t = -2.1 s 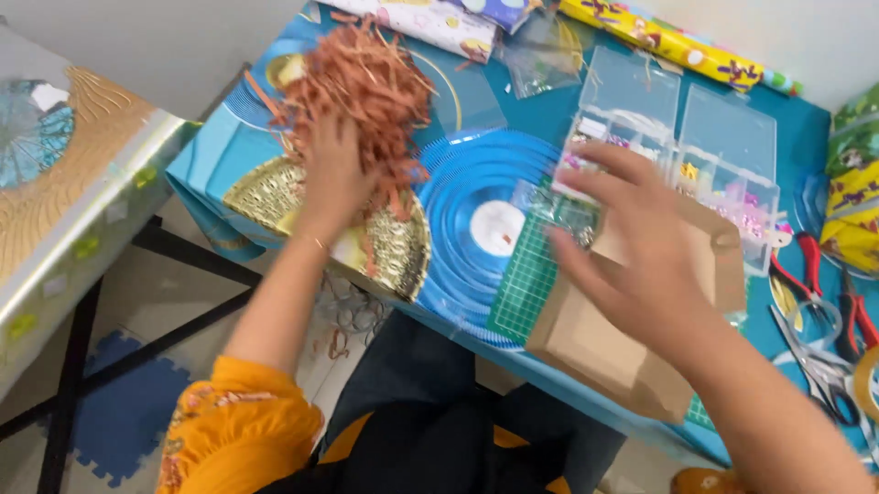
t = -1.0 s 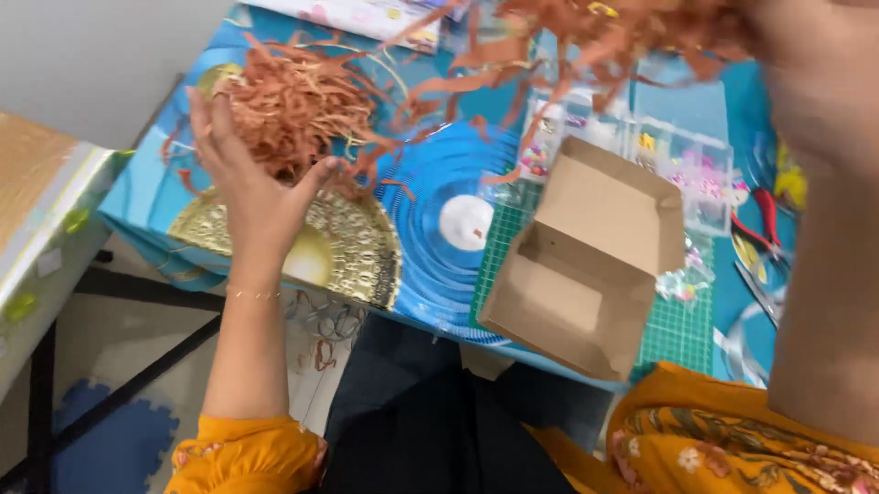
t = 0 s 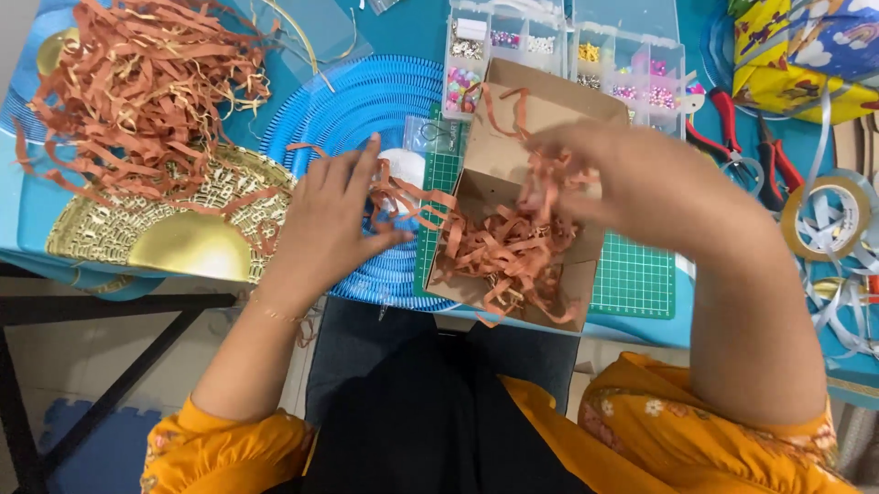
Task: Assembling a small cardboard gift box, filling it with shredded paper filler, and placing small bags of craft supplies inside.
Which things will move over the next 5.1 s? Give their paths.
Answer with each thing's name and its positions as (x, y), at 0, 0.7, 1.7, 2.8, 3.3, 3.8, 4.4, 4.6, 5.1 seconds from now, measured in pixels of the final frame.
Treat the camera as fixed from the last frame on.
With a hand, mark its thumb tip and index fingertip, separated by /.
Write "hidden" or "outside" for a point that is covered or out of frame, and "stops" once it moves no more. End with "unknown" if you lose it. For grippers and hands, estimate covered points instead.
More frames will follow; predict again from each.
pile of orange shredded paper: (148, 89) (148, 89) (148, 89) (186, 53) (236, 43) (116, 78) (109, 149) (109, 149) (55, 111)
handful of orange shredded paper: (515, 247) (534, 288) (466, 257) stops
clump of orange and cream shredded paper: hidden hidden hidden hidden hidden outside (440, 194) (439, 200) (469, 178)
left hand: (408, 235)/(377, 140) (532, 254)/(564, 218) (50, 154)/(17, 110) (150, 142)/(87, 96) (262, 31)/outside (71, 55)/outside (189, 189)/(105, 52) (243, 214)/(205, 81) (223, 137)/(252, 100)
right hand: (548, 197)/(529, 162) (542, 275)/(553, 286) (286, 227)/(256, 208) unknown

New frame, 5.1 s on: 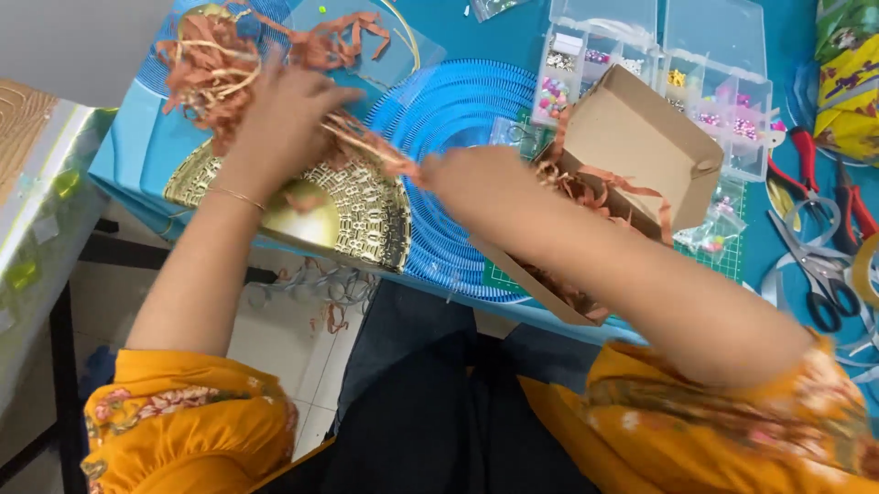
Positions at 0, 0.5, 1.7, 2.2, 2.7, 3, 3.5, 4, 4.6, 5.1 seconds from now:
small brown cardboard box: (611, 185) (611, 185) (611, 185) (611, 185) (611, 185) (603, 195) (608, 194) (583, 171) (583, 160) (583, 160)
pile of orange shredded paper: (227, 75) (195, 50) (307, 61) stops
handful of orange shredded paper: (574, 281) (574, 281) (574, 281) (574, 281) (574, 281) (574, 281) (579, 251) (592, 223) (602, 211) (602, 211)
clump of orange and cream shredded paper: (556, 185) (627, 178) (572, 229) (606, 211) (538, 225) (570, 235) (565, 240) (589, 219) (612, 212) hidden
small bag of pastel beads: hidden hidden hidden hidden hidden hidden hidden (755, 234) (737, 245) (637, 225)
left hand: (326, 121)/(358, 90) (250, 55)/outside (378, 73)/(365, 82) (261, 11)/(259, 14) (421, 123)/(418, 87) (556, 151)/(542, 137) (540, 240)/(521, 229) (540, 231)/(559, 211) (578, 271)/(589, 243) (564, 236)/(569, 239)
right hand: (474, 192)/(449, 183) (670, 185)/(637, 184) (508, 138)/(495, 166) (665, 145)/(632, 155) (553, 245)/(531, 209) (607, 294)/(635, 209) (599, 258)/(588, 221) (565, 307)/(578, 275) (736, 236)/(743, 238) (641, 221)/(639, 213)

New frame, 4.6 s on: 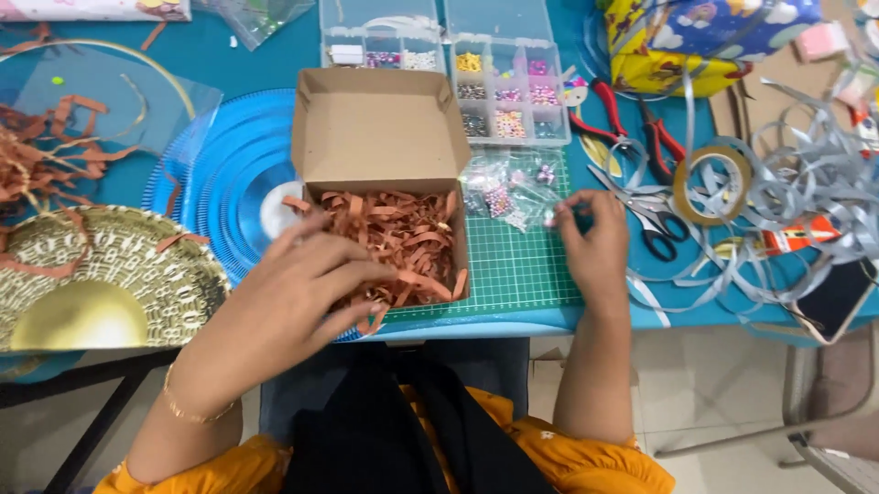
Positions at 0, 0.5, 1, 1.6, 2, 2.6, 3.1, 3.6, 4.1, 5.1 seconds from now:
small bag of pastel beads: (556, 217) (409, 250) (372, 230) stops
small bag of blue beads: hidden hidden hidden hidden (503, 173) (377, 232) (357, 239) (338, 247) (338, 247) hidden
small bag of pink and purple pearls: (497, 200) hidden hidden hidden hidden hidden hidden (486, 195) (398, 162) (350, 259)
left hand: (381, 309)/(390, 273) (388, 261)/(398, 260) (378, 257)/(379, 240) (370, 234)/(364, 217) (374, 202)/(382, 195) (341, 158)/(352, 159) (367, 254)/(369, 242) (385, 194)/(373, 196) (396, 174)/(385, 172) (304, 219)/(316, 246)
right hand: (560, 205)/(567, 205) (436, 234)/(433, 226) (446, 211)/(431, 193) (493, 190)/(495, 183) (518, 190)/(519, 193) (397, 228)/(381, 208) (487, 204)/(488, 184) (489, 208)/(491, 201) (405, 183)/(405, 147) (484, 189)/(494, 150)

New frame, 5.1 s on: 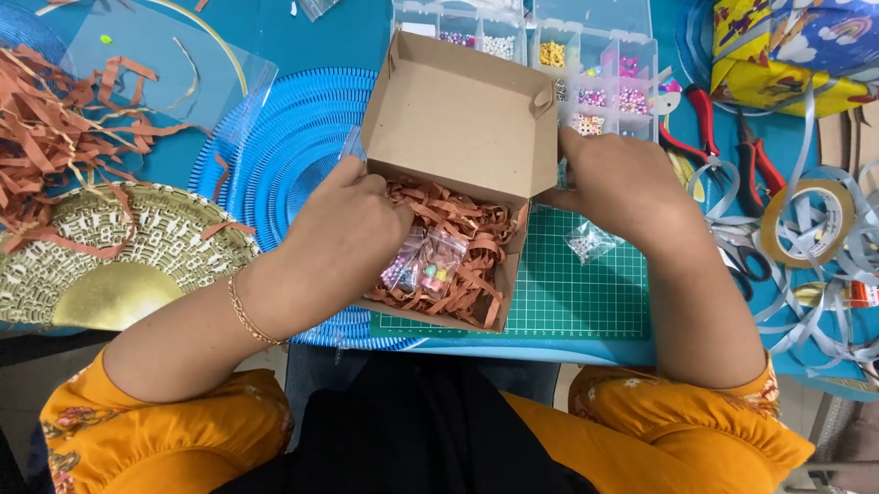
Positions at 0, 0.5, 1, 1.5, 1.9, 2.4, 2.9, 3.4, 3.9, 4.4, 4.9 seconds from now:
small bag of lime green beads: hidden hidden (537, 199) (544, 208) (546, 211) (471, 277) (473, 296) (477, 287) stops
small bag of letter beads: hidden hidden hidden hidden hidden (563, 203) (562, 216) (559, 196) (474, 243) (480, 246) (471, 251)
small bag of silver beads: hidden hidden hidden hidden hidden hidden hidden hidden hidden (556, 191) (548, 209)
left hand: (352, 217)/(364, 251) (435, 278)/(443, 249) (439, 290)/(457, 253) (421, 241)/(447, 236) (451, 254)/(438, 240) (454, 281)/(454, 229) (456, 299)/(467, 280) (469, 204)/(463, 193) (473, 235)/(453, 224) (458, 295)/(478, 262) (445, 288)/(479, 257)
right hand: (548, 200)/(565, 156) (539, 219)/(567, 197) (545, 206)/(561, 186) (561, 211)/(567, 192) (571, 225)/(553, 190) (506, 274)/(502, 253) (568, 210)/(591, 184) (582, 200)/(586, 201) (489, 229)/(497, 208) (572, 200)/(593, 182) (551, 216)/(581, 191)

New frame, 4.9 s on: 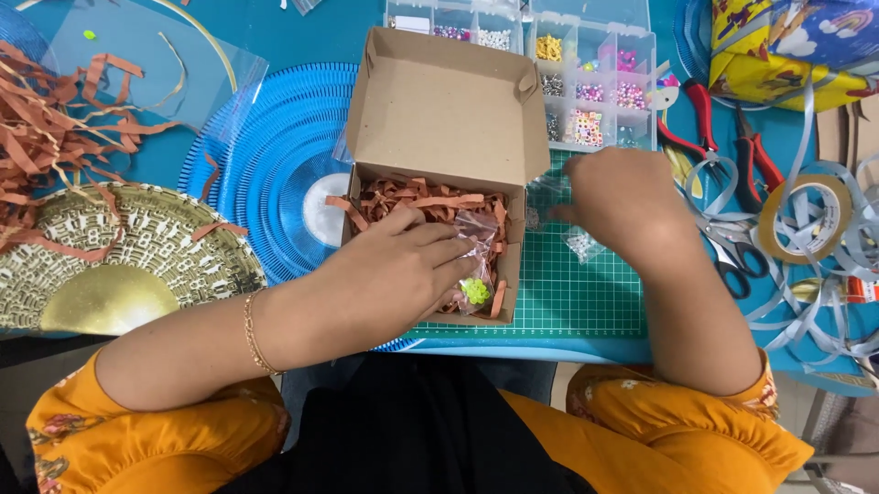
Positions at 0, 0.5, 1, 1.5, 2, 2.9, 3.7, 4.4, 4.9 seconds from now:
small bag of silver beads: (547, 209) (578, 181) (447, 227) (444, 239) (433, 242) stops
small bag of white beads: (584, 243) (584, 243) (584, 243) (586, 247) (566, 243) (402, 230) hidden hidden hidden
small bag of bright pink beads: hidden hidden hidden hidden hidden hidden (539, 202) (387, 256) hidden
left hand: (444, 290)/(478, 259) (441, 217)/(465, 193) (437, 297)/(433, 257) (439, 296)/(439, 252) (417, 206)/(426, 175) (425, 291)/(398, 258) (426, 283)/(407, 258) (389, 147)/(373, 169) (370, 272)/(380, 288)
right hand: (550, 215)/(580, 190) (594, 199)/(605, 203) (460, 239)/(478, 226) (598, 242)/(629, 221) (595, 257)/(592, 250) (575, 181)/(566, 164) (542, 212)/(544, 201) (397, 259)/(390, 201) (594, 177)/(590, 169)

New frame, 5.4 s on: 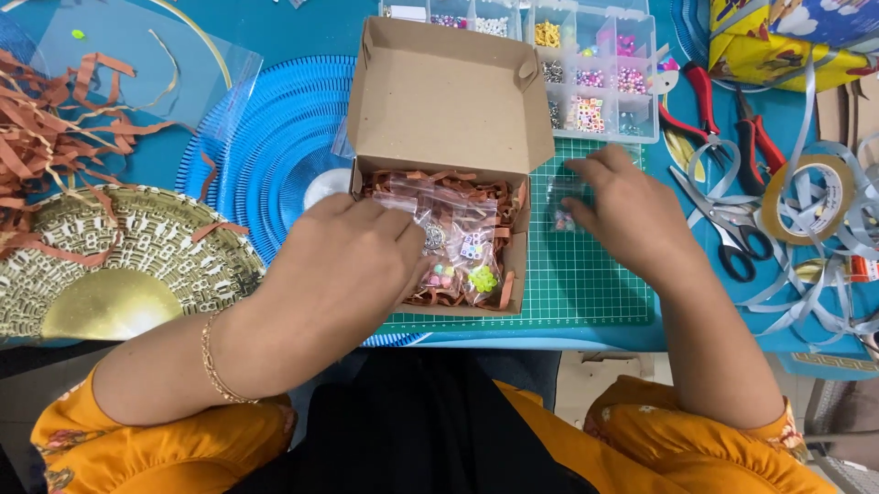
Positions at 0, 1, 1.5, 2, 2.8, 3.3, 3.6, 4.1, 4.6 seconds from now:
small brown cardboard box: (444, 165) (444, 165) (444, 165) (444, 165) (449, 163) (289, 174) (236, 169) (217, 185) (370, 161)
small bag of pale pink beads: (564, 211) (452, 237) hidden hidden hidden hidden hidden hidden hidden
small bag of metallic purple beads: (622, 167) (622, 167) (577, 204) (577, 193) (456, 260) (320, 270) stops
small bag of silver charms: hidden hidden hidden hidden hidden (443, 159) (429, 160) (434, 153) (506, 195)
left hand: (427, 257)/(392, 266) (472, 308)/(483, 264) (469, 307)/(484, 269) (370, 104)/(343, 96) (377, 76)/(392, 71) (170, 107)/(166, 68) (86, 113)/(85, 88) (50, 105)/(27, 113) (242, 62)/(219, 51)
right hand: (571, 203)/(569, 166) (627, 160)/(617, 141) (587, 214)/(583, 181) (581, 213)/(573, 173) (467, 215)/(457, 185) (496, 173)/(493, 145) (442, 188)/(434, 148) (396, 235)/(370, 174) (536, 220)/(509, 193)

